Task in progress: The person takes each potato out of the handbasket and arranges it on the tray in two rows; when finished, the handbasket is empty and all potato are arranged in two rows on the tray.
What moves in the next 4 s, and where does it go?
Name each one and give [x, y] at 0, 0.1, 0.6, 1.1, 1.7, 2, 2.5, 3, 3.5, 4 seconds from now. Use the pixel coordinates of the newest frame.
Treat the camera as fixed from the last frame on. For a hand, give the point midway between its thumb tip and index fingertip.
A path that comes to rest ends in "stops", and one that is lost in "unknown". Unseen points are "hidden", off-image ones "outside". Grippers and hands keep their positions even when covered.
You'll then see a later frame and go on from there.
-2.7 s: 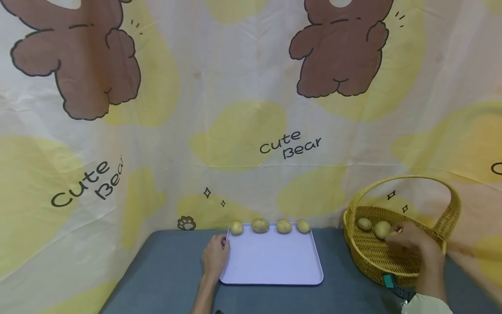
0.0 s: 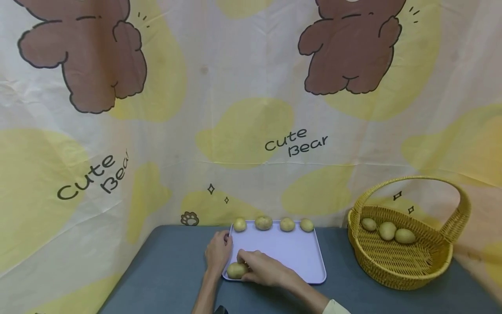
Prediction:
right hand: [237, 274] [237, 276] [239, 274] [253, 253] [312, 220] [353, 210] [388, 205] [370, 224] [369, 230] unknown

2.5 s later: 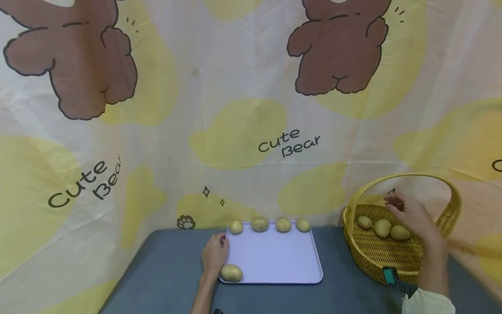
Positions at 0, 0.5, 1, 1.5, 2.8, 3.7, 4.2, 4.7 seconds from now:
small round potato: [364, 222] [364, 222] [365, 227] hidden [338, 238] [264, 265] [262, 273] [261, 274]
right hand: [381, 202] [365, 222] [364, 228] unknown

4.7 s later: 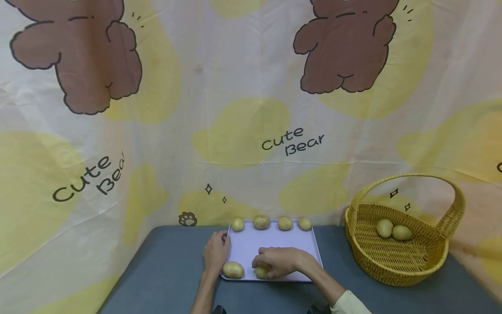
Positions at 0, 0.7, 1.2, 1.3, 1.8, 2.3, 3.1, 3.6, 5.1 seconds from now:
long yellow potato: [384, 228] [384, 228] [384, 228] [384, 228] [384, 228] [384, 228] [384, 230] [384, 235] [367, 228]
right hand: [257, 275] [259, 271] [275, 246] [282, 240] [344, 209] [394, 204] [378, 228] [377, 232] [358, 229]

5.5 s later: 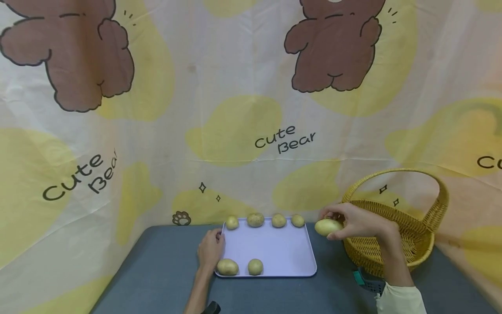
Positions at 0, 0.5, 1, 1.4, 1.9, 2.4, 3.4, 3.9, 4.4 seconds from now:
long yellow potato: [329, 228] [298, 241] [282, 267] stops
right hand: [321, 231] [292, 245] [277, 269] [281, 268] [282, 268] [297, 239] [391, 207] unknown

